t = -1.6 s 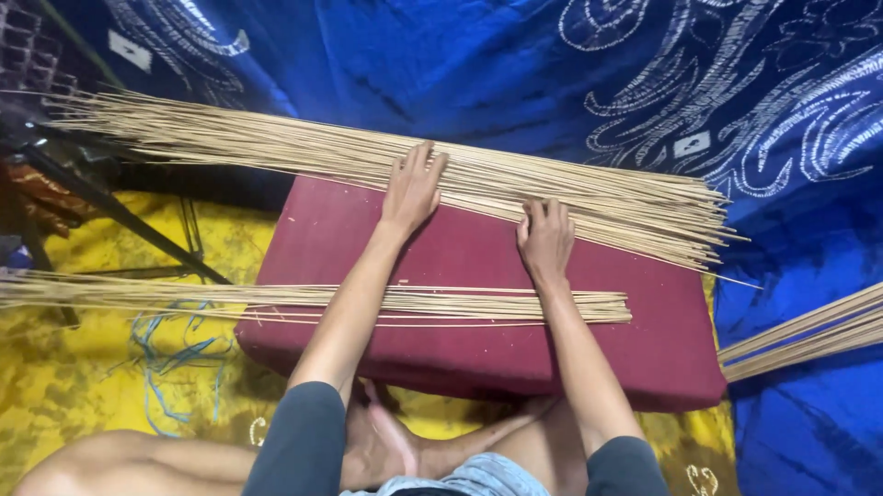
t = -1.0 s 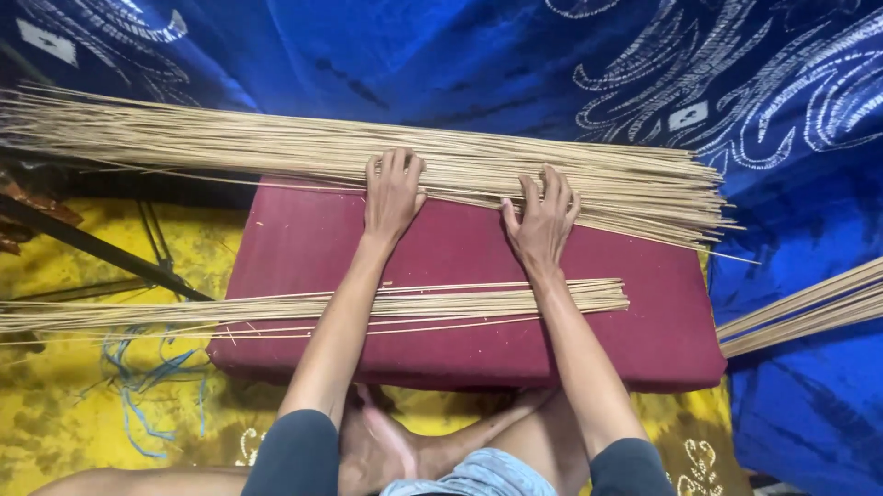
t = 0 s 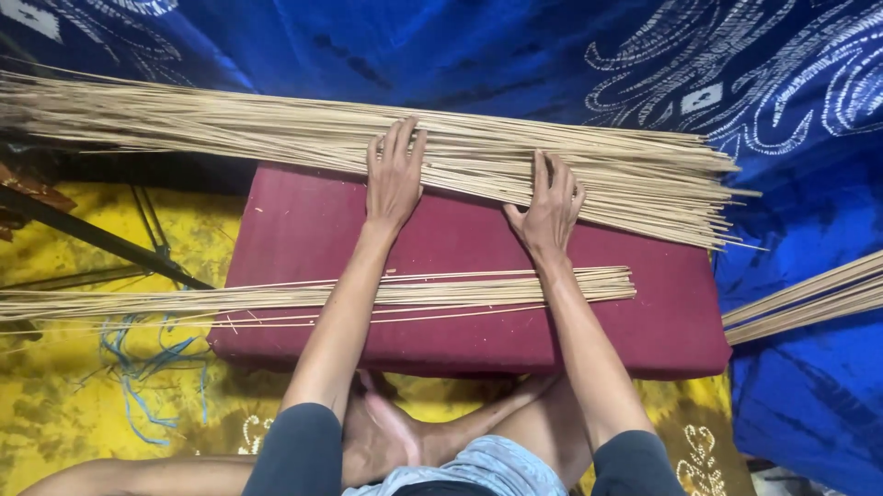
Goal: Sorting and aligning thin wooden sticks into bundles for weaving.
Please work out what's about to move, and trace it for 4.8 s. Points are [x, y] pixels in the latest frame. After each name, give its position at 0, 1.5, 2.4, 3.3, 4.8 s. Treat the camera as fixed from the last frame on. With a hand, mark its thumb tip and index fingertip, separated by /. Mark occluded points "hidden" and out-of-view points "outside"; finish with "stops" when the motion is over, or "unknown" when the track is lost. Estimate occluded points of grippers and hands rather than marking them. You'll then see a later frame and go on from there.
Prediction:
left hand: [425, 157]/[424, 132] [436, 180]/[434, 154] [434, 164]/[435, 152] [433, 165]/[438, 142] [287, 178]/[287, 173]
right hand: [509, 204]/[535, 153] [523, 199]/[539, 154] [519, 199]/[535, 162] [517, 199]/[547, 150] [630, 191]/[648, 182]

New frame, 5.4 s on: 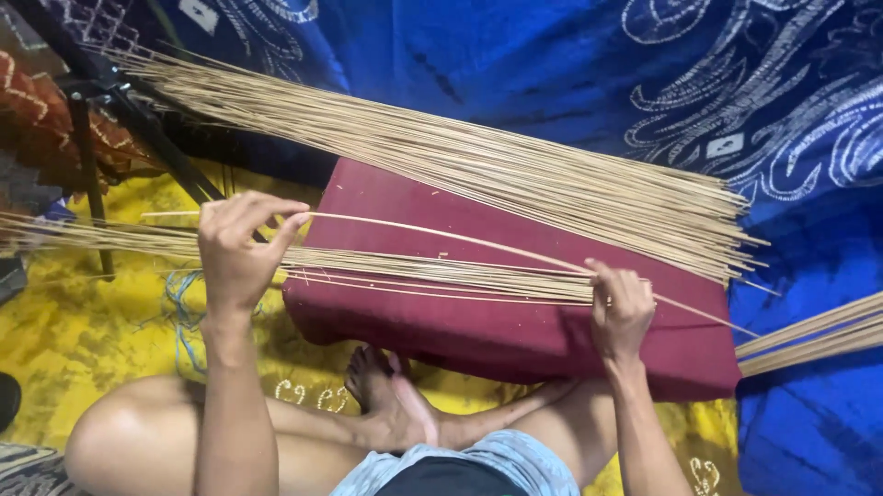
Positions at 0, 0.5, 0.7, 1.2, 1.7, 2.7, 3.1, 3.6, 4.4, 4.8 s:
single thin wooden stick: [458, 237] [476, 227] [482, 219] [460, 232] [437, 233] [445, 239] [463, 241] [449, 232] stops
left hand: [308, 215]/[305, 211] [376, 221]/[379, 218] [326, 211]/[330, 209] [339, 225]/[341, 223] [345, 225]/[344, 223] [328, 232]/[327, 228] [319, 231]/[319, 227] [317, 229]/[317, 225] [332, 228]/[332, 225] [349, 232]/[348, 230]
right hand: [599, 274]/[584, 265] [496, 231]/[487, 227] [507, 226]/[499, 223] [409, 232]/[404, 226] [380, 229]/[382, 231] [386, 241]/[378, 235] [385, 238]/[376, 228] [375, 233]/[368, 226] [362, 232]/[358, 225] [365, 233]/[372, 230]

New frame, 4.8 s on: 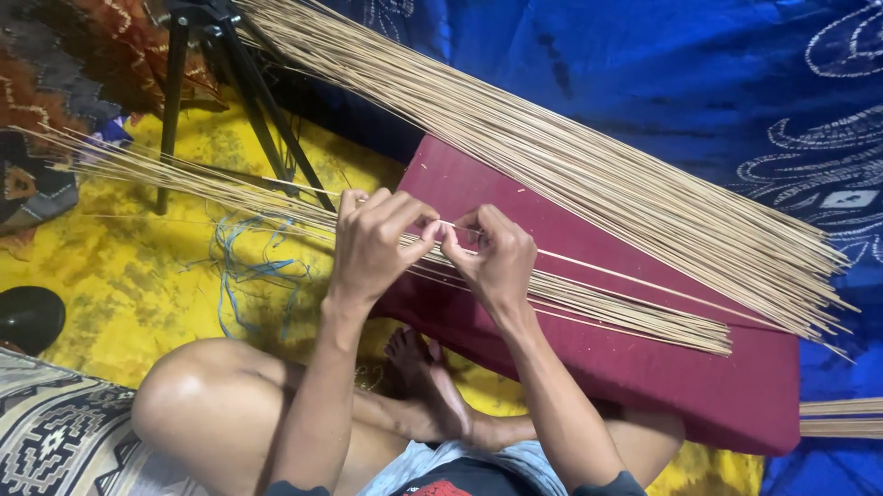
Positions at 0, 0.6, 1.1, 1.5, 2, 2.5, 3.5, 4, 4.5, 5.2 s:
single thin wooden stick: [535, 251] [535, 240] [515, 234] [507, 239] [499, 235] [493, 229] [439, 221] [406, 213] [398, 209] [390, 217]
left hand: [432, 224]/[434, 222] [407, 204]/[411, 202] [431, 215]/[434, 211] [461, 227]/[460, 228] [451, 223]/[450, 224] [402, 209]/[404, 206] [442, 226]/[436, 225] [437, 220]/[433, 220] [445, 224]/[446, 221] [453, 231]/[453, 233]
right hand: [447, 227]/[455, 225] [487, 229]/[485, 223] [488, 232]/[486, 224] [478, 239]/[476, 230] [485, 235]/[481, 232] [502, 236]/[497, 231] [499, 242]/[499, 233] [508, 243]/[507, 236] [514, 244]/[513, 237] [490, 244]/[495, 241]

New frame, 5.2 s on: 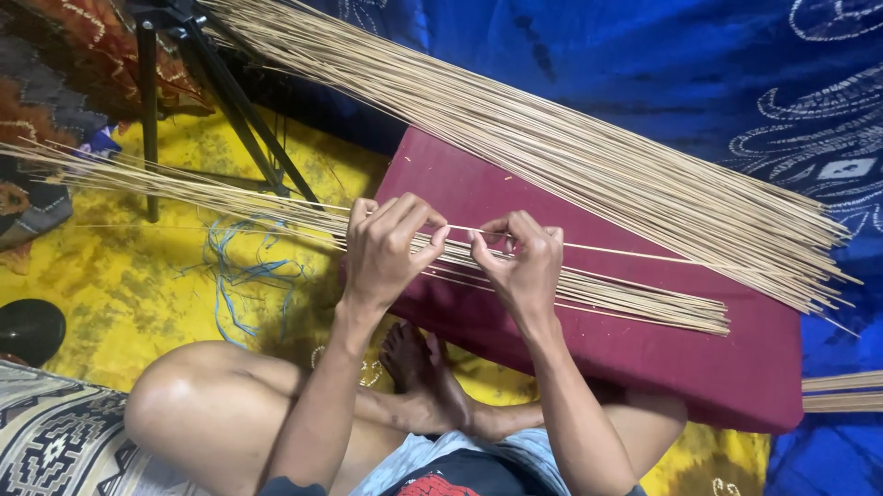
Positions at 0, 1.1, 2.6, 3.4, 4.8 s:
single thin wooden stick: [373, 215] [366, 205] [371, 208] [377, 203] [350, 222]
left hand: [437, 225]/[437, 227] [423, 215]/[424, 212] [429, 215]/[429, 217] [418, 211]/[417, 211] [469, 245]/[473, 243]
right hand: [475, 237]/[480, 233] [487, 232]/[486, 230] [485, 229]/[481, 222] [498, 237]/[492, 231] [507, 252]/[505, 243]

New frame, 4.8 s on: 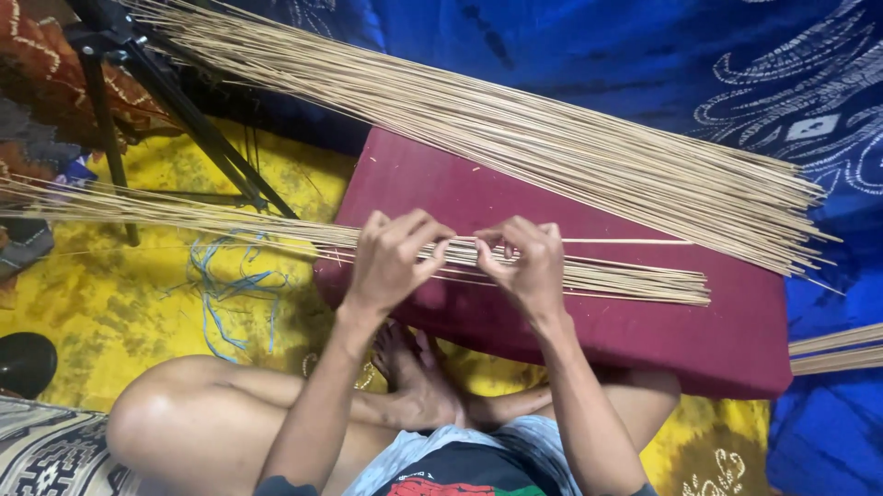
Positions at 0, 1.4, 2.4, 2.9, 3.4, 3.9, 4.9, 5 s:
single thin wooden stick: [320, 229] [310, 219] [309, 224] [304, 222] [301, 225] [284, 228] [299, 247] [307, 247]
left hand: [442, 241]/[445, 239] [418, 230]/[420, 228] [418, 231]/[422, 228] [419, 231]/[422, 228] [432, 237]/[435, 232] [429, 243]/[434, 237] [462, 259]/[464, 255] [451, 254]/[453, 248]
right hand: [480, 245]/[477, 236] [540, 246]/[541, 242] [522, 239]/[522, 236] [523, 240]/[519, 235] [515, 245]/[513, 242] [527, 251]/[527, 247] [566, 268]/[561, 263] [596, 266]/[593, 261]

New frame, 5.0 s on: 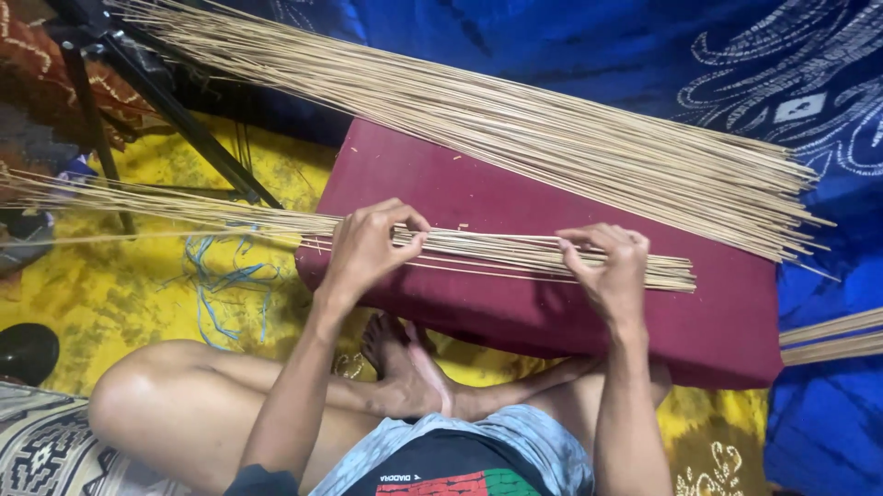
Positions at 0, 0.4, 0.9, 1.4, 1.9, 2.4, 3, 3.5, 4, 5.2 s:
single thin wooden stick: [269, 231] [302, 226] [304, 223] [348, 226] [356, 221] [382, 231] [405, 232] [413, 231] [410, 243] [430, 236]
left hand: [416, 237]/[419, 232] [503, 243]/[504, 236] [504, 249]/[505, 246] [471, 242]/[473, 240] [438, 231]/[441, 226] [466, 245]/[470, 241] [433, 239]/[438, 234] [422, 236]/[424, 234] [463, 245]/[452, 241] [473, 241]/[473, 238]
right hand: [559, 245]/[555, 240] [578, 253]/[574, 246] [541, 257]/[538, 253] [582, 259]/[592, 258] [598, 257]/[601, 256] [533, 249]/[533, 244] [543, 249]/[540, 241] [547, 250]/[541, 245] [494, 247]/[493, 243] [504, 246]/[499, 239]

